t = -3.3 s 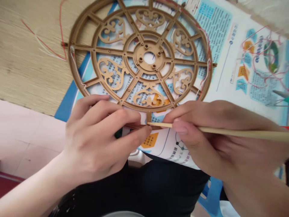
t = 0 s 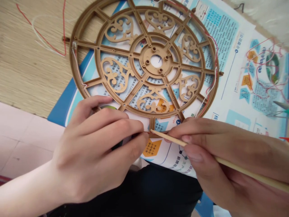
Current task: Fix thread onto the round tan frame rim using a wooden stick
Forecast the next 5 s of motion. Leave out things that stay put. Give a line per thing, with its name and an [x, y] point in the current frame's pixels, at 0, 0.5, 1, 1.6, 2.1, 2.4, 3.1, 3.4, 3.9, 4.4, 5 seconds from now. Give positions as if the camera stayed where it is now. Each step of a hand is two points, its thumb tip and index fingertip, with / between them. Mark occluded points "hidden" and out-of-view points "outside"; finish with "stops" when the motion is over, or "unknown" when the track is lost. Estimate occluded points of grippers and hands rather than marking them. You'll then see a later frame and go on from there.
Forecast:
thin wooden stick: hidden hidden [236, 150] hidden hidden hidden outside [92, 197] [96, 197] [97, 195] [102, 191]
left hand: [139, 137]/[147, 143] [136, 137]/[149, 145] [133, 138]/[150, 141] [133, 138]/[152, 141] [129, 161]/[131, 173] unknown

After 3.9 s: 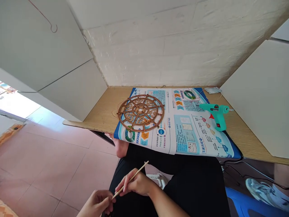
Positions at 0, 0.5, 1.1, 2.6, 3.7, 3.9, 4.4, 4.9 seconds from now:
thin wooden stick: [130, 180] [130, 179] [133, 180] [136, 196] [126, 193] [127, 194] [135, 189] [129, 200]
left hand: [116, 194]/[114, 205] [115, 197]/[112, 205] [116, 195]/[112, 210] [115, 200]/[112, 199] [109, 189]/[107, 193] [111, 191]/[107, 195] [97, 182]/[96, 183] [91, 190]/[94, 184]
right hand: [120, 192]/[124, 191] [121, 193]/[122, 191] [119, 188]/[118, 190] [117, 194]/[114, 186] [112, 190]/[112, 190] [113, 191]/[113, 192] [121, 182]/[119, 185] [116, 179]/[114, 178]

